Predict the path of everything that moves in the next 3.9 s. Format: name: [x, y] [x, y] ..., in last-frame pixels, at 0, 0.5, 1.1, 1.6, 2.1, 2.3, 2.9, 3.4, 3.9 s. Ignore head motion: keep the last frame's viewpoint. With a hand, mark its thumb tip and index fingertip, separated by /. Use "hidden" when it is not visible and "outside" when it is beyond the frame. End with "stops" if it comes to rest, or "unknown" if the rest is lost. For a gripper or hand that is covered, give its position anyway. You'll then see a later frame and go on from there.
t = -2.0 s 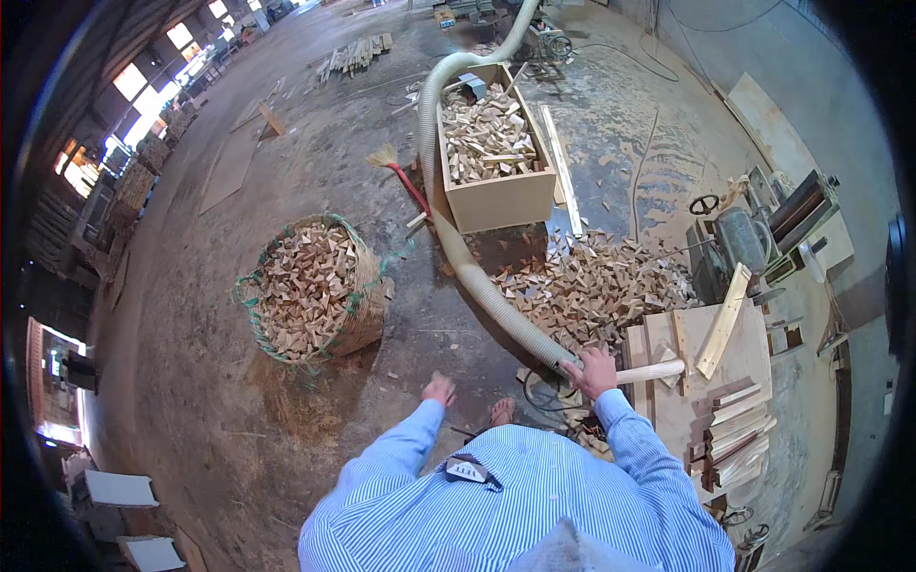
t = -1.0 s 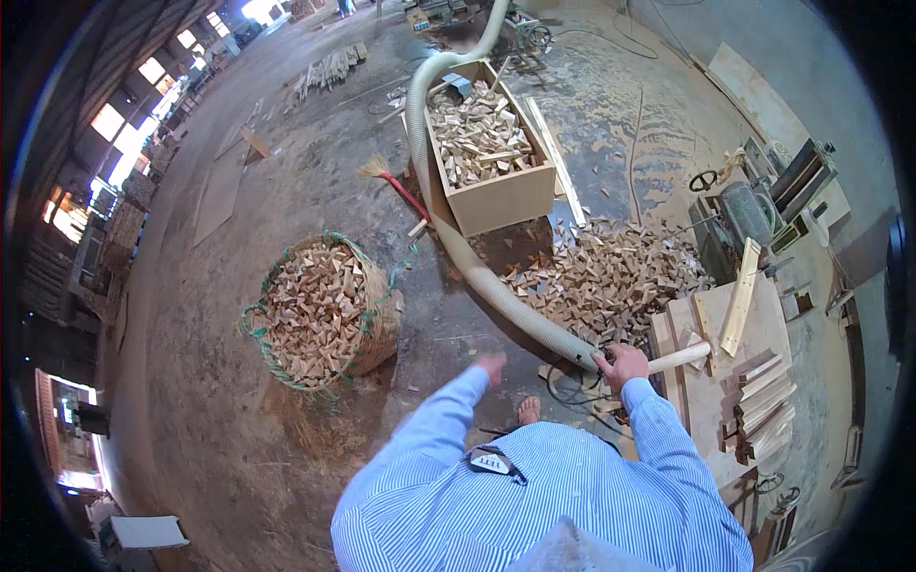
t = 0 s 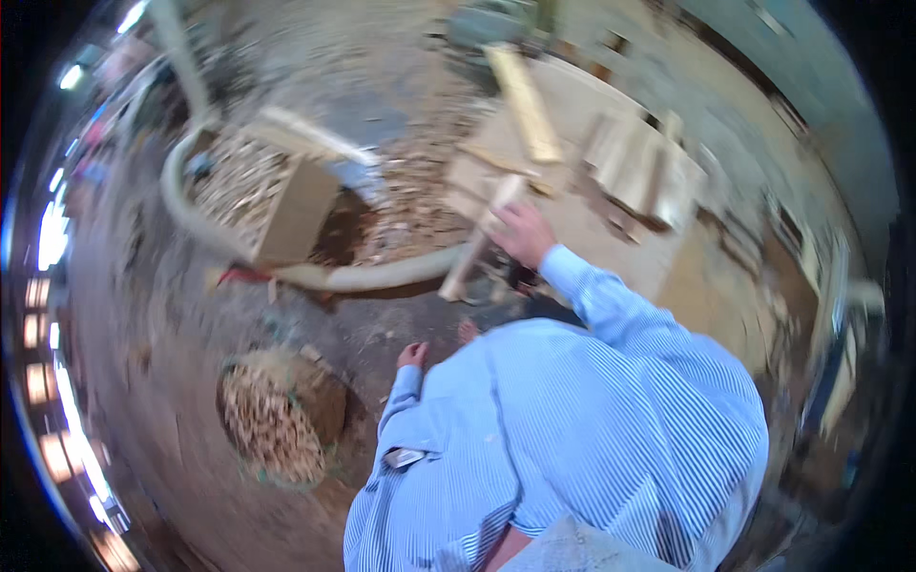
pale wood strip: [615, 150] [618, 142] [619, 149] [493, 183] [463, 257] [456, 230] [471, 190] [531, 173] [548, 136]
left hand: [426, 341]/[424, 345] [423, 338]/[413, 341] [399, 304]/[400, 304] [464, 218]/[454, 201] [427, 262]/[426, 241] [437, 266]/[428, 251] [479, 229]/[480, 219] [490, 253]/[472, 258] [478, 260]/[459, 268]
right hand: [494, 232]/[499, 212] [588, 183]/[610, 161] [616, 185]/[622, 178] [547, 216]/[525, 213] [507, 250]/[491, 261] [520, 209]/[495, 228] [487, 257]/[481, 207] [534, 233]/[535, 206] [557, 186]/[572, 161]

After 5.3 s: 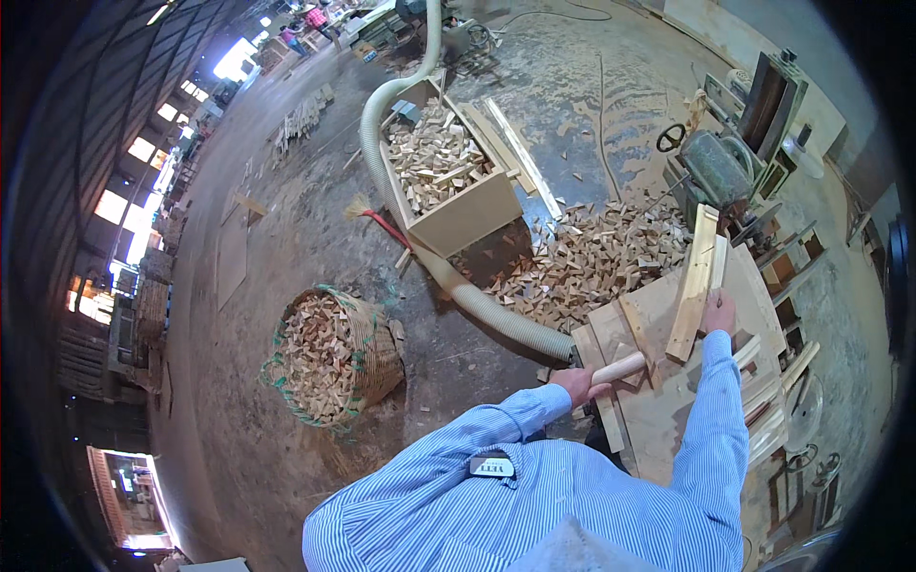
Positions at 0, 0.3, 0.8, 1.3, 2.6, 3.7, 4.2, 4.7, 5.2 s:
pale wood strip: [719, 272] [721, 271] [731, 266] [740, 261] [692, 294] [727, 274] [720, 291] [701, 280] [711, 271]
sliding wooden saw table with handle: [690, 366] [688, 366] [699, 361] [709, 354] [645, 391] [693, 365] [683, 373] [657, 383] [670, 375]
left hand: [609, 388]/[590, 377] [610, 387]/[590, 377] [615, 377]/[596, 366] [632, 368]/[614, 355] [569, 404]/[552, 392] [617, 378]/[599, 368] [605, 381]/[588, 371] [579, 394]/[564, 382] [590, 388]/[574, 379]
right hand: [714, 294]/[720, 292] [716, 293]/[722, 292] [727, 288]/[726, 290] [733, 280]/[734, 279] [682, 317]/[688, 317] [723, 285]/[727, 284] [715, 311]/[721, 312] [692, 300]/[698, 299] [703, 290]/[708, 290]

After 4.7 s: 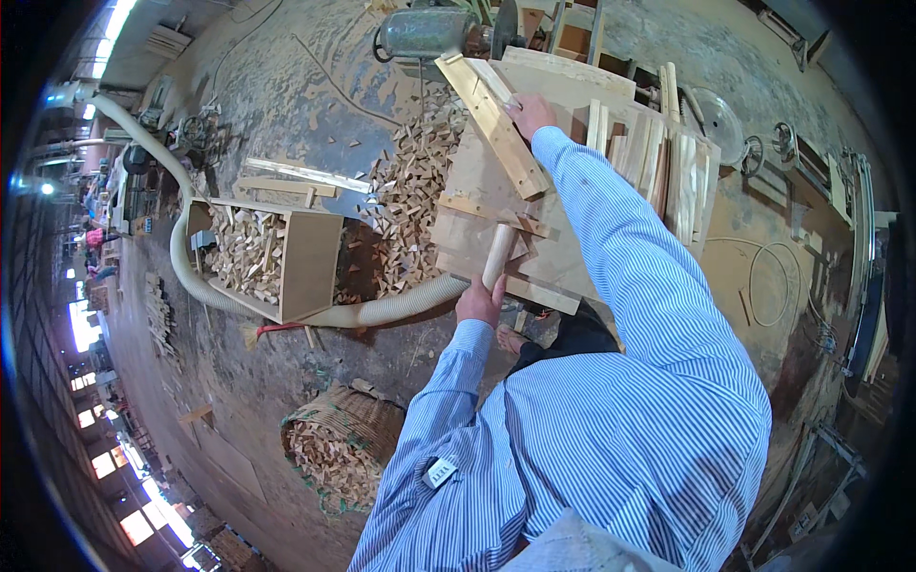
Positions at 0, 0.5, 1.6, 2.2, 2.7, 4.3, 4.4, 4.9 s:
pale wood strip: [497, 86] [498, 72] [513, 88] [492, 74] [503, 56] [489, 69] [490, 68] [502, 45]
sliding wooden saw table with handle: [551, 197] [554, 183] [555, 176] [552, 188] [554, 157] [553, 191] [554, 189] [556, 154]
left hand: [503, 278]/[483, 283] [506, 263]/[486, 272] [506, 254]/[486, 261] [505, 268]/[484, 278] [514, 233]/[493, 244] [503, 271]/[482, 277] [503, 269]/[483, 274] [512, 230]/[491, 236]
right hand: [507, 107]/[513, 102] [508, 91]/[514, 88] [517, 96]/[525, 96] [501, 83]/[505, 84] [506, 58]/[510, 58] [495, 75]/[499, 77] [495, 73]/[499, 75] [502, 47]/[506, 50]

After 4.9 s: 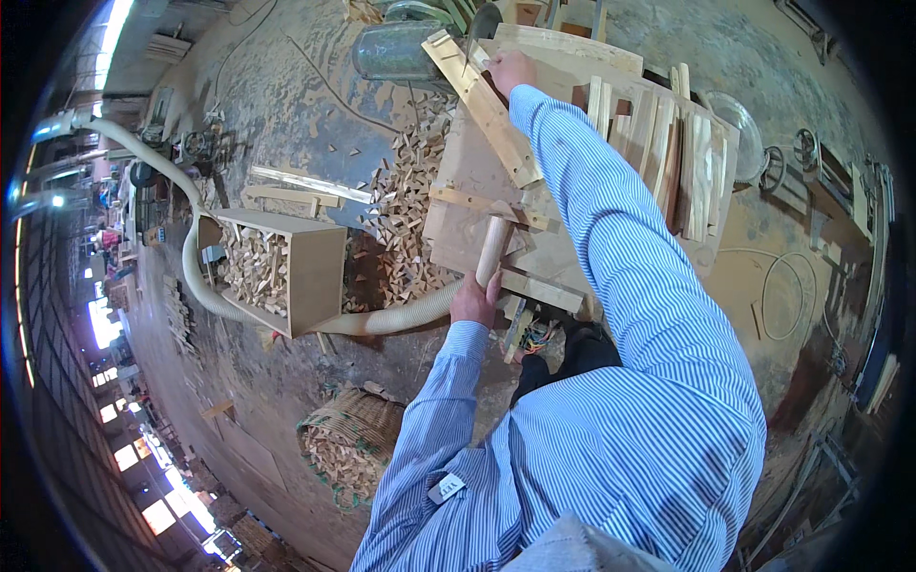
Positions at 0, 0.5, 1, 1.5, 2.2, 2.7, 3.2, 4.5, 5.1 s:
pale wood strip: [484, 60] [493, 88] [426, 332] [463, 449] hidden hidden hidden hidden hidden
sliding wooden saw table with handle: [548, 186] [548, 201] [523, 264] stops
left hand: [497, 277]/[477, 280] [496, 285]/[476, 290] [420, 331]/[424, 320] [455, 442]/[465, 442] [305, 408]/[305, 406] [487, 436]/[484, 435] [436, 412]/[434, 409] [459, 421]/[459, 420] [468, 427]/[468, 427]
right hand: [483, 63]/[488, 65] [496, 88]/[499, 88] [431, 336]/[430, 326] [435, 367]/[446, 347] [430, 374]/[441, 351] [429, 374]/[434, 351] [428, 375]/[434, 350] stops

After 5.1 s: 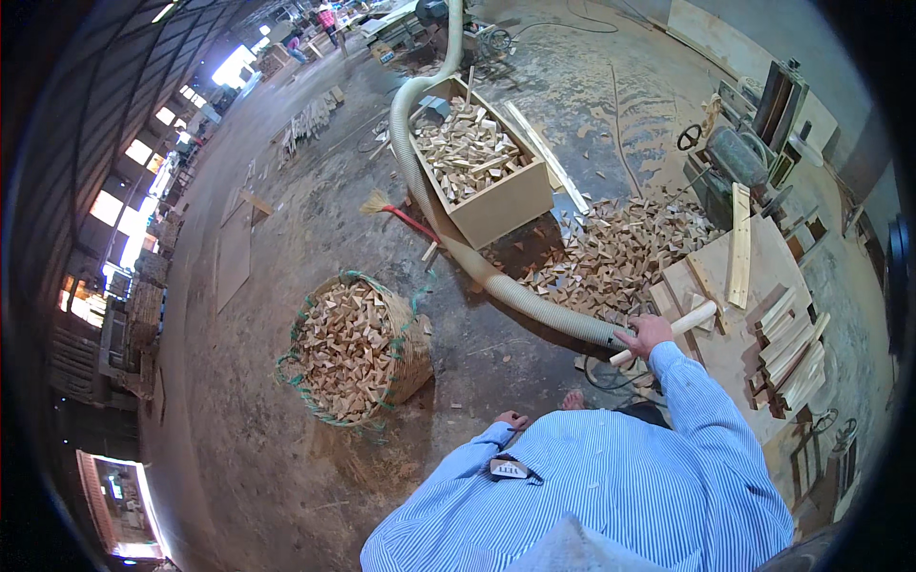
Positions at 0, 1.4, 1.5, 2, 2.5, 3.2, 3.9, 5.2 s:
wood strip with a dark patch: [776, 307] [778, 300] [774, 295] [769, 295] [755, 245] [756, 239] [751, 234] [773, 233]
left hand: [531, 417]/[520, 419] [550, 382]/[543, 381] [557, 374]/[551, 373] [559, 341]/[556, 340] [663, 347]/[654, 331] [670, 344]/[657, 333] [675, 339]/[655, 335] [699, 319]/[682, 313]
right hand: [618, 335]/[633, 326] [757, 311]/[772, 308] [748, 307]/[761, 301] [755, 301]/[767, 298] [751, 257]/[755, 259] [751, 248]/[755, 249] [751, 245]/[752, 248] [777, 244]/[778, 243]

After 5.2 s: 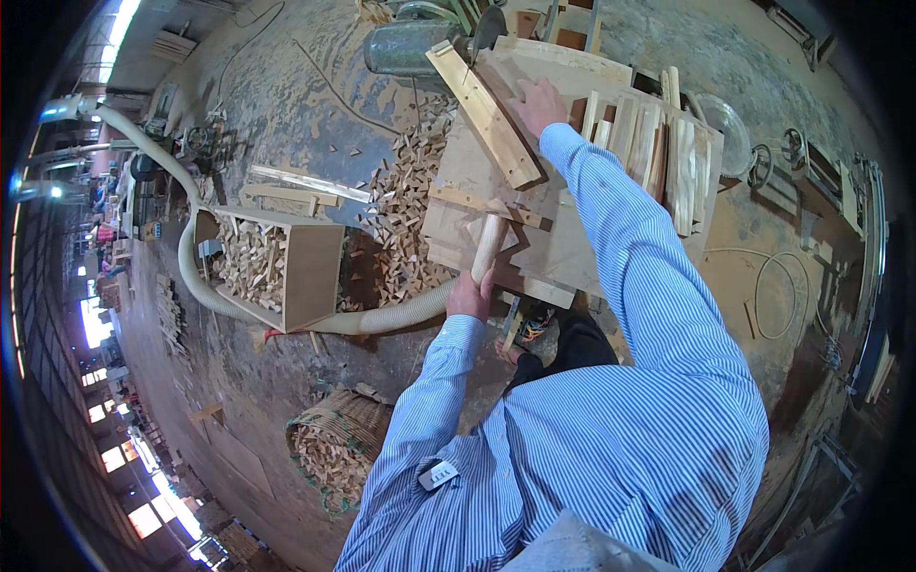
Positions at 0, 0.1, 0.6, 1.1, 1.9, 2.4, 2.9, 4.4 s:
wood strip with a dark patch: [504, 86] [508, 108] [496, 129] [490, 125] [453, 258] [500, 147] [485, 116] [489, 85]
sliding wooden saw table with handle: [545, 186] [543, 193] [535, 222] [538, 220] [542, 249] [533, 225] [535, 220] [543, 188]
left hand: [491, 273]/[472, 279] [489, 281]/[471, 287] [483, 307]/[465, 314] [482, 306]/[465, 312] [446, 285]/[454, 281] [479, 274]/[458, 263] [485, 305]/[464, 311] [493, 274]/[473, 277]
right hand: [517, 95]/[521, 88] [516, 109]/[520, 101] [490, 119]/[493, 114] [487, 136]/[504, 122] [481, 224]/[485, 192] [505, 156]/[507, 144] [490, 121]/[493, 114] [496, 89]/[499, 87]

